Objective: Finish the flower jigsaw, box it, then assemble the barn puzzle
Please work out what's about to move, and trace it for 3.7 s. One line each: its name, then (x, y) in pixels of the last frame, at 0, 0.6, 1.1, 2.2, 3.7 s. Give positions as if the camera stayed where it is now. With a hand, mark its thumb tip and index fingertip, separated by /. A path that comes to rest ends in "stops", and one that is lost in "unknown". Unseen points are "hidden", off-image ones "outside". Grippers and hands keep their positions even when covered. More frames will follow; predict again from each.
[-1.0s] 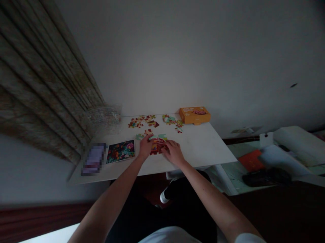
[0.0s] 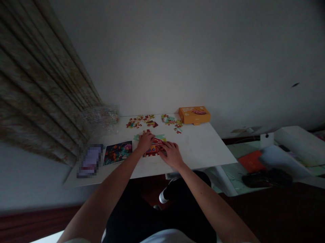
red and green jigsaw piece: (178, 131) (178, 131) (177, 130) (162, 151) (162, 152)
left hand: (153, 138)/(155, 137) (155, 155)/(156, 149) (155, 156)/(156, 151) (155, 157)/(158, 152) (147, 146)/(149, 144)
right hand: (159, 151)/(159, 146) (159, 152)/(159, 146) (178, 133)/(180, 128) (163, 154)/(162, 150) (164, 150)/(162, 146)

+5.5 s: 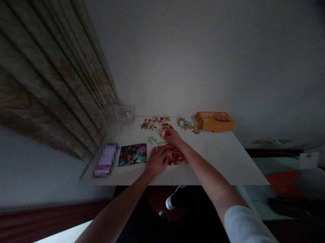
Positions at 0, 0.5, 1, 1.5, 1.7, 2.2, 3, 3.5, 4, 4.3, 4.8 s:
cream and red jigsaw piece: (163, 134) (201, 147) (202, 155) (202, 155) (200, 149) (194, 137) stops
left hand: (167, 157)/(170, 151) (167, 157)/(170, 151) (190, 170)/(193, 163) (191, 170)/(193, 163) (191, 171)/(193, 164) (189, 168)/(192, 163) (163, 128)/(162, 124) (183, 128)/(181, 122) (184, 126)/(184, 122) (173, 125)/(171, 120) (182, 126)/(179, 121)
right hand: (164, 137)/(163, 134) (198, 148)/(200, 149) (203, 157)/(202, 152) (205, 154)/(204, 152) (203, 149)/(202, 147) (196, 136)/(198, 133) (196, 138)/(195, 134) (194, 137)/(195, 134) stops

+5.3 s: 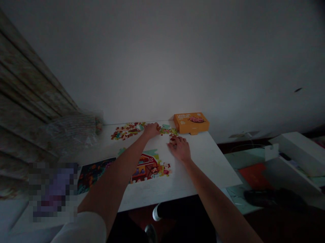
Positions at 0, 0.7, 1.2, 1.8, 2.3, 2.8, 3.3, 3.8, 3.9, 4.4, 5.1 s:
yellow-green jigsaw piece: (158, 128) (158, 129) (153, 151) (141, 165) (146, 169) (151, 172) (147, 176) (140, 179) (139, 179) (142, 178) (144, 178)
yellow and cream jigsaw piece: hidden hidden (152, 149) (143, 159) (144, 159) (143, 153) stops
left hand: (159, 133)/(158, 127) (157, 135)/(160, 127) (149, 159)/(154, 148) (142, 170)/(144, 158) (143, 178)/(143, 163) (139, 171)/(143, 162) (129, 171)/(138, 165) (138, 187)/(140, 175) (138, 187)/(140, 175) (138, 187)/(142, 175) (138, 186)/(145, 177)
right hand: (169, 144)/(172, 139) (169, 144)/(172, 140) (169, 144)/(173, 139) (174, 143)/(174, 141) (150, 171)/(150, 166) (154, 174)/(153, 165) (151, 175)/(150, 170) (145, 178)/(143, 173) (144, 177)/(142, 173) (147, 176)/(146, 175) (145, 183)/(141, 175)

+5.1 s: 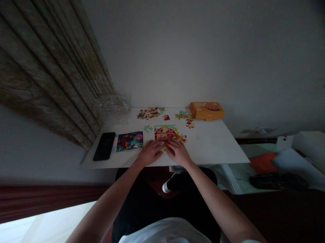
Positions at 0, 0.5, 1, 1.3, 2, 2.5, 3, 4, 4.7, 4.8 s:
yellow and cream jigsaw piece: (165, 129) (165, 129) (165, 128) (165, 129) (160, 146) (162, 146) (165, 147) (164, 143) stops
left hand: (161, 152)/(166, 147) (162, 135)/(164, 130) (165, 131)/(167, 124) (163, 129)/(165, 125) (155, 150)/(155, 142) (156, 150)/(158, 142) (161, 153)/(163, 144) (160, 152)/(163, 143) (161, 146)/(164, 140) (161, 146)/(164, 141)
right hand: (167, 150)/(164, 145) (167, 150)/(164, 144) (167, 149)/(164, 144) (167, 149)/(164, 145) (167, 149)/(164, 144) (168, 149)/(164, 144) (167, 149)/(164, 144) (175, 143)/(172, 139) (169, 126)/(170, 122) (167, 121)/(169, 116)

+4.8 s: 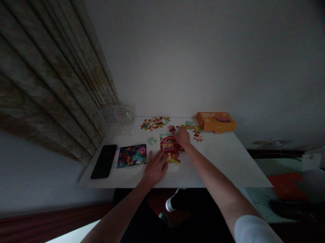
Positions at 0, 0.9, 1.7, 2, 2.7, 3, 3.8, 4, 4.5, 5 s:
dark red and pink jigsaw piece: (172, 128) hidden (175, 145) (174, 164) (166, 167) stops
left hand: (166, 162)/(169, 156) (167, 163)/(169, 156) (168, 165)/(167, 151) (173, 174)/(174, 161) (163, 174)/(171, 171) stops

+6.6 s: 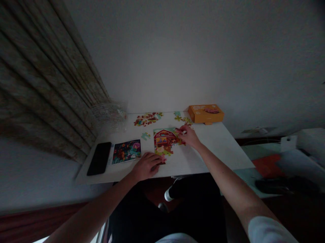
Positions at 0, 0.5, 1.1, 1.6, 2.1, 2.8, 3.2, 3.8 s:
green and pink jigsaw piece: (181, 132) (169, 158) (167, 158) (167, 159) (173, 157) (171, 159) stops
left hand: (157, 166)/(165, 161) (159, 166)/(165, 159) (159, 166)/(165, 160) (160, 166)/(166, 162) (163, 163)/(166, 158) (165, 160)/(168, 157) (163, 166)/(167, 160) (162, 167)/(169, 161)
right hand: (178, 134)/(179, 131) (172, 162)/(169, 161) (171, 164)/(165, 161) (171, 163)/(166, 160) (172, 160)/(171, 155) (173, 161)/(170, 155) (171, 159)/(168, 153) (170, 163)/(165, 160)

